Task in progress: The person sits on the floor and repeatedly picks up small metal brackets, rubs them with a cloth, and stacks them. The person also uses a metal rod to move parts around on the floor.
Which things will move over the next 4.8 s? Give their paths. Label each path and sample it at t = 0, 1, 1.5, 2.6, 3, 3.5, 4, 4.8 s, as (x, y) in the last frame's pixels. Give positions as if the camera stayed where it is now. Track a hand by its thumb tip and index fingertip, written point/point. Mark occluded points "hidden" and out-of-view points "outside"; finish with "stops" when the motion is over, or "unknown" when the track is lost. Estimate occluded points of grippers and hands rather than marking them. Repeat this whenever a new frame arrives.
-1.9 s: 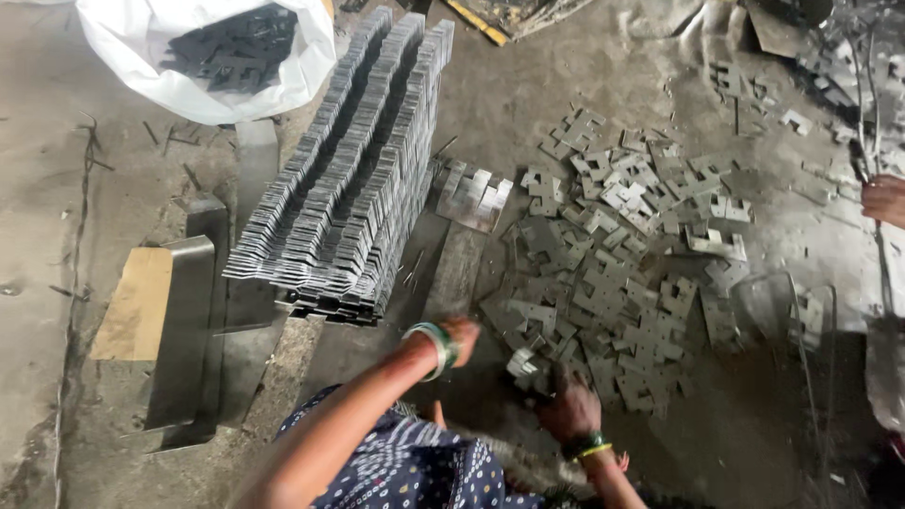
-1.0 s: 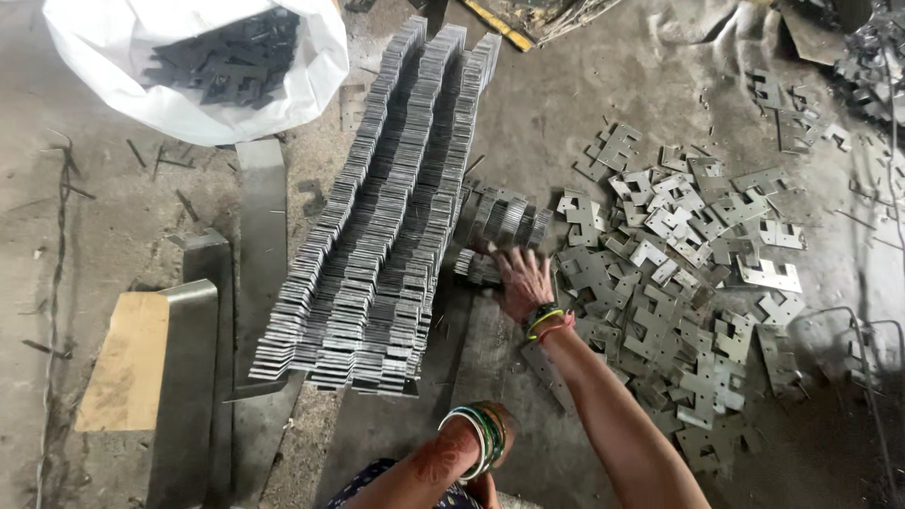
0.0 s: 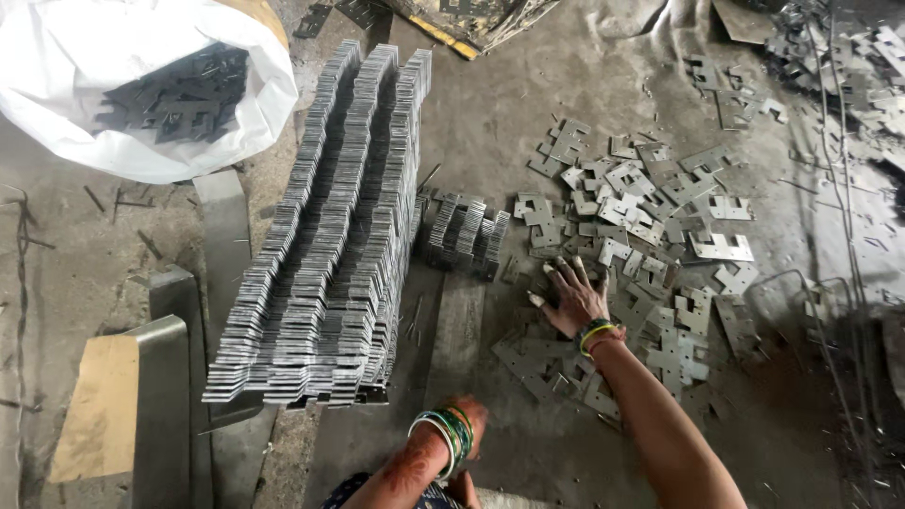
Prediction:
bunch of notched metal brackets: hidden hidden hidden (512, 393) (495, 380) (501, 385) stops
left hand: (473, 449)/(472, 432) (499, 418)/(489, 381) (534, 396)/(514, 369) (516, 362)/(512, 358) (503, 344)/(469, 351) (507, 359)/(495, 339) (518, 361)/(509, 358) (507, 342)/(487, 341)
right hand: (534, 299)/(550, 265) (527, 417)/(537, 380) (538, 432)/(541, 399) (559, 435)/(568, 402) (564, 439)/(576, 396) (563, 438)/(569, 420) (582, 419)/(594, 399) (556, 415)/(563, 416)

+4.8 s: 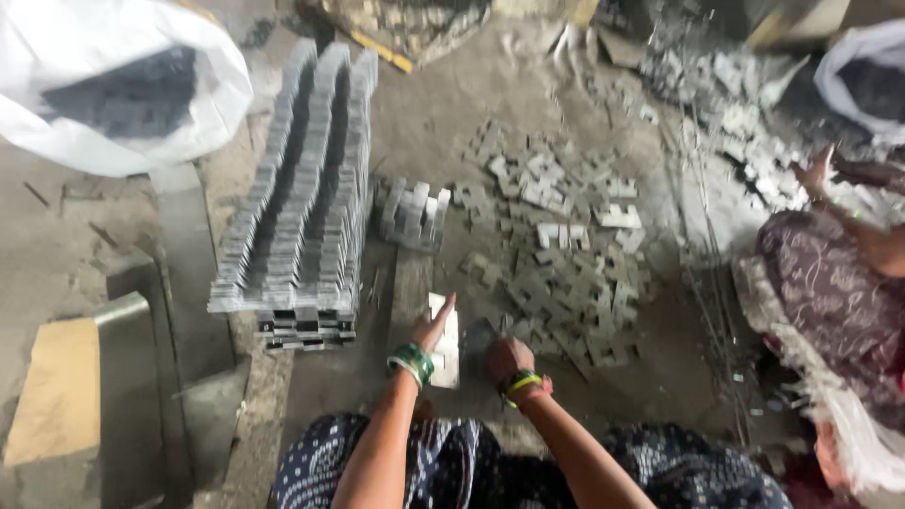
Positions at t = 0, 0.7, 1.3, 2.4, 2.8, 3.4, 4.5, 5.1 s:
bunch of notched metal brackets: (444, 342) (458, 326) (453, 326) (454, 325) (452, 325) (453, 324) (446, 312) (450, 320)
left hand: (448, 300)/(430, 310) (450, 302)/(452, 296) (445, 290)/(448, 288) (438, 290)/(440, 291) (437, 293)/(442, 294) (432, 290)/(436, 293) (412, 287)/(418, 290) (418, 293)/(436, 293)
right hand: (491, 356)/(496, 357) (535, 306)/(543, 290) (529, 297)/(531, 272) (509, 301)/(512, 284) (515, 305)/(525, 288) (515, 296)/(512, 286) (490, 305)/(501, 294) (496, 294)/(491, 269)

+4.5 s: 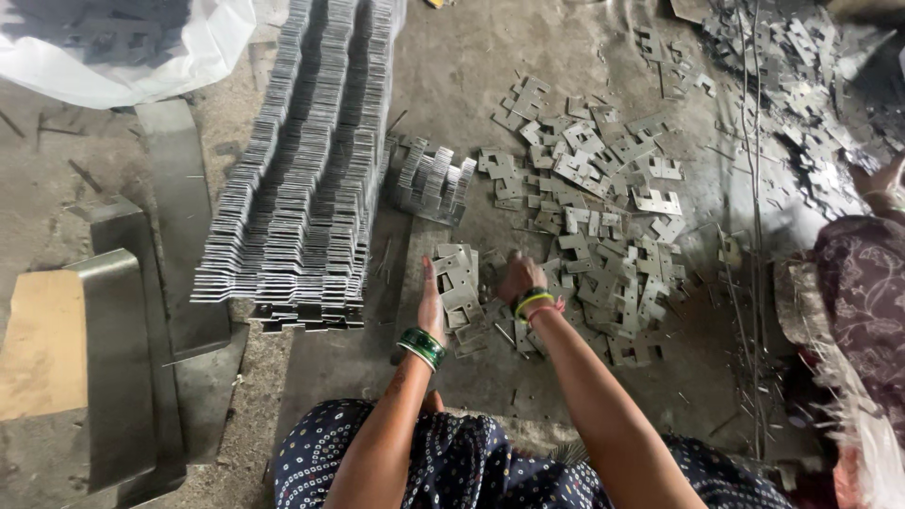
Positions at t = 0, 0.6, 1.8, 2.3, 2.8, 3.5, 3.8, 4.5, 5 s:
bunch of notched metal brackets: (458, 294) (461, 302) (490, 305) (485, 312) stops
left hand: (425, 265)/(428, 263) (430, 270)/(448, 268) (477, 280)/(485, 272) (465, 271)/(466, 268) (469, 273)/(483, 274) (465, 277)/(475, 269) stops
right hand: (502, 285)/(515, 273) (516, 283)/(515, 254) (601, 305)/(604, 292) (576, 299)/(581, 289) (555, 292)/(554, 276) (555, 305)/(558, 285) (564, 305)/(583, 279) (563, 322)/(544, 292) (559, 304)/(559, 289)

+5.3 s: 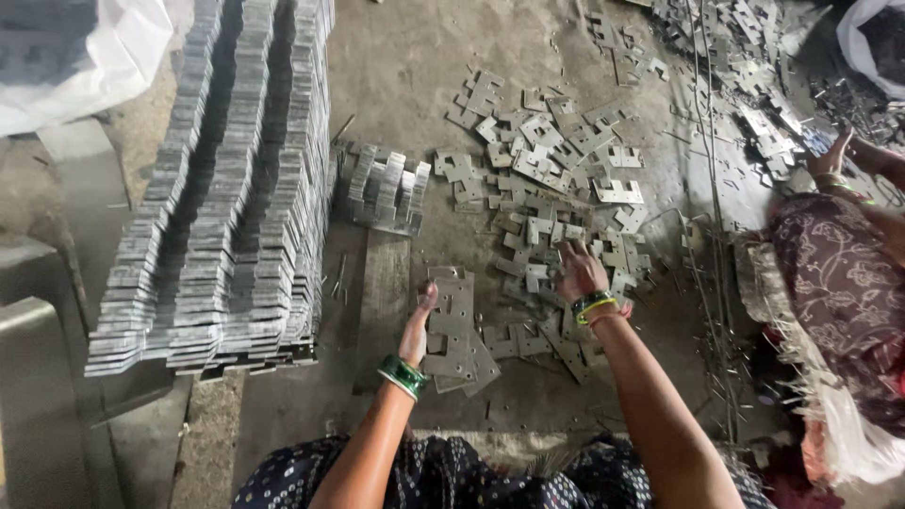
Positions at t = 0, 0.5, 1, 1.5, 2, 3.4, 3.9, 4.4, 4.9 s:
bunch of notched metal brackets: (452, 331) (445, 323) (456, 327) (455, 325) (444, 322) (462, 322) (462, 324) (463, 326) (468, 316)
left hand: (428, 299)/(434, 285) (424, 303)/(432, 292) (434, 314)/(451, 311) (429, 311)/(444, 310) (405, 293)/(415, 284) (429, 297)/(440, 291) (423, 295)/(429, 288) (426, 296)/(443, 294) (439, 295)/(450, 288)
right hand: (554, 269)/(552, 239) (569, 235)/(560, 222) (538, 241)/(558, 224) (532, 235)/(536, 230) (504, 253)/(487, 229) (576, 266)/(568, 254) (558, 296)/(564, 284) (573, 306)/(589, 306) (578, 309)/(574, 298)

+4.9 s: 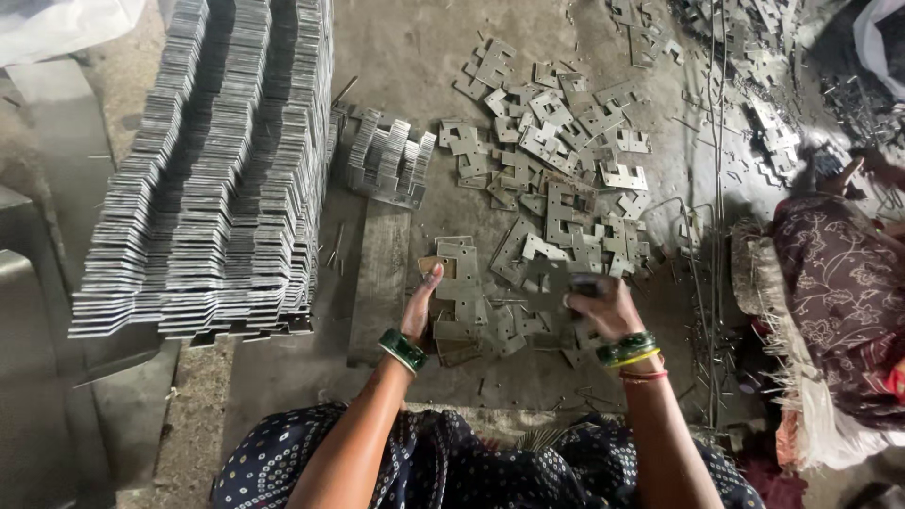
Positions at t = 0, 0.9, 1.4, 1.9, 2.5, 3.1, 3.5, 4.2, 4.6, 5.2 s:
bunch of notched metal brackets: (460, 297) (440, 282) (393, 260) (388, 254) (388, 256) (386, 255) (387, 255) (395, 264) stops
left hand: (432, 274)/(442, 267) (417, 255)/(432, 247) (367, 234)/(378, 223) (361, 229)/(375, 216) (355, 230)/(370, 217) (351, 230)/(367, 218) (354, 229)/(374, 216) (364, 232)/(383, 219) (369, 230)/(383, 217) (371, 230)/(382, 217)
right hand: (571, 296)/(568, 285) (501, 319)/(513, 299) (499, 314)/(515, 297) (448, 341)/(443, 332) (467, 303)/(468, 303) (449, 256)/(444, 242) (486, 330)/(473, 327) (583, 316)/(584, 305) (552, 367)/(546, 355) (580, 358)/(572, 351)

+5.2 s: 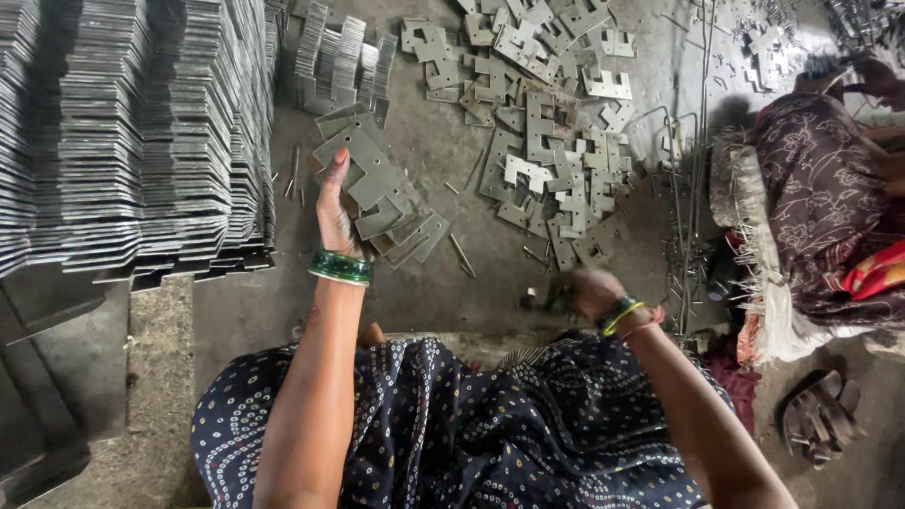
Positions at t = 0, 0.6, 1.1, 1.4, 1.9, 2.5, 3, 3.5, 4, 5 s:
bunch of notched metal brackets: (373, 189) (405, 240) (359, 231) (399, 218) (433, 241) (465, 281) (450, 277) (450, 274) (461, 272) (443, 268)
left hand: (340, 155)/(353, 142) (360, 196)/(364, 187) (338, 198)/(336, 189) (378, 203)/(391, 195) (439, 230)/(446, 219) (470, 296)/(463, 261) (390, 232)/(402, 211) (438, 279)/(432, 262) (440, 295)/(440, 286) (404, 224)/(394, 208)
right hand: (568, 287)/(560, 281) (528, 247)/(522, 249) (509, 212)/(513, 212) (520, 209)/(520, 200) (471, 248)/(464, 223) (462, 298)/(480, 248) (469, 296)/(492, 246) (460, 300)/(476, 252) (462, 298)/(484, 243) (459, 298)/(482, 246)

